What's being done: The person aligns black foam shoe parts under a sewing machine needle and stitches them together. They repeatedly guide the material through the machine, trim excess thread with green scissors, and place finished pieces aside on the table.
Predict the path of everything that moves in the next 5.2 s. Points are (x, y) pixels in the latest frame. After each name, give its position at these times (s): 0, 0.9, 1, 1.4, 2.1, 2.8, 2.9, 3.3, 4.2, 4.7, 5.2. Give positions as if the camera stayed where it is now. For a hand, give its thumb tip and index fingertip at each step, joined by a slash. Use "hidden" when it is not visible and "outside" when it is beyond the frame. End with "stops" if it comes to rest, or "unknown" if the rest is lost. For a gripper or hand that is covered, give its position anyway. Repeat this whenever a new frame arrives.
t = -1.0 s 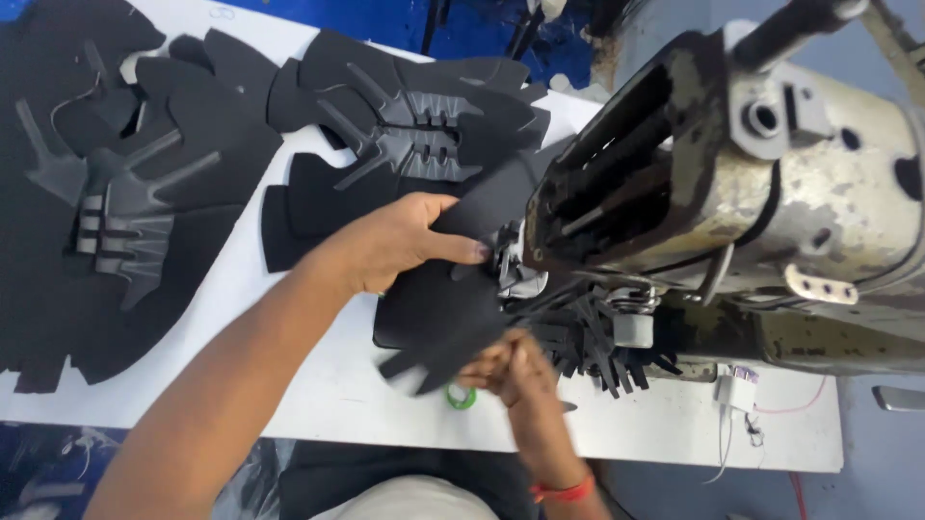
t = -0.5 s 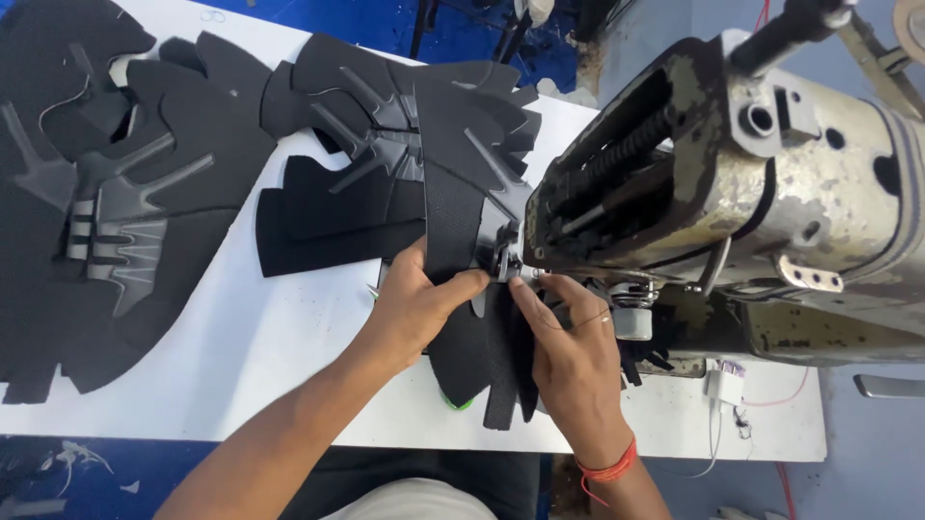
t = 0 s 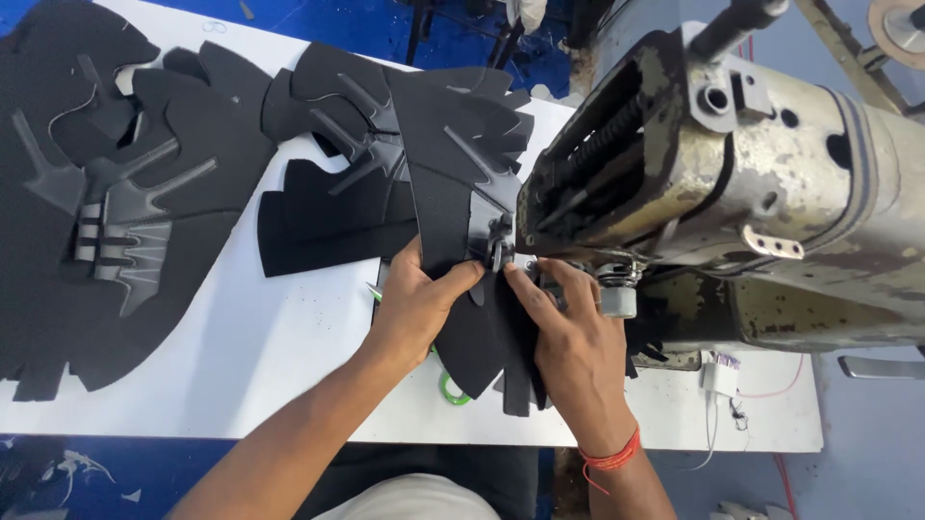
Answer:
black foam shoe upper with grey overlay: (470, 231) (472, 231) (470, 226) (476, 238) (443, 275) (476, 245) (477, 243) (478, 238) (484, 234) (434, 192) (422, 213)
left hand: (481, 266)/(481, 245) (482, 254)/(481, 234) (481, 251)/(482, 231) (469, 241)/(445, 219) (489, 306)/(487, 311) (483, 283)/(468, 254) (481, 278)/(473, 249) (481, 283)/(445, 194) (485, 277)/(503, 205) (458, 263)/(444, 191) (385, 359)/(384, 346)
right hand: (543, 298)/(510, 263) (549, 311)/(510, 261) (545, 313)/(510, 259) (549, 362)/(565, 317) (589, 279)/(610, 243) (558, 328)/(561, 312) (549, 343)/(551, 323) (556, 339)/(560, 311) (545, 332)/(557, 300) (573, 272)/(570, 255) (494, 416)/(492, 403)

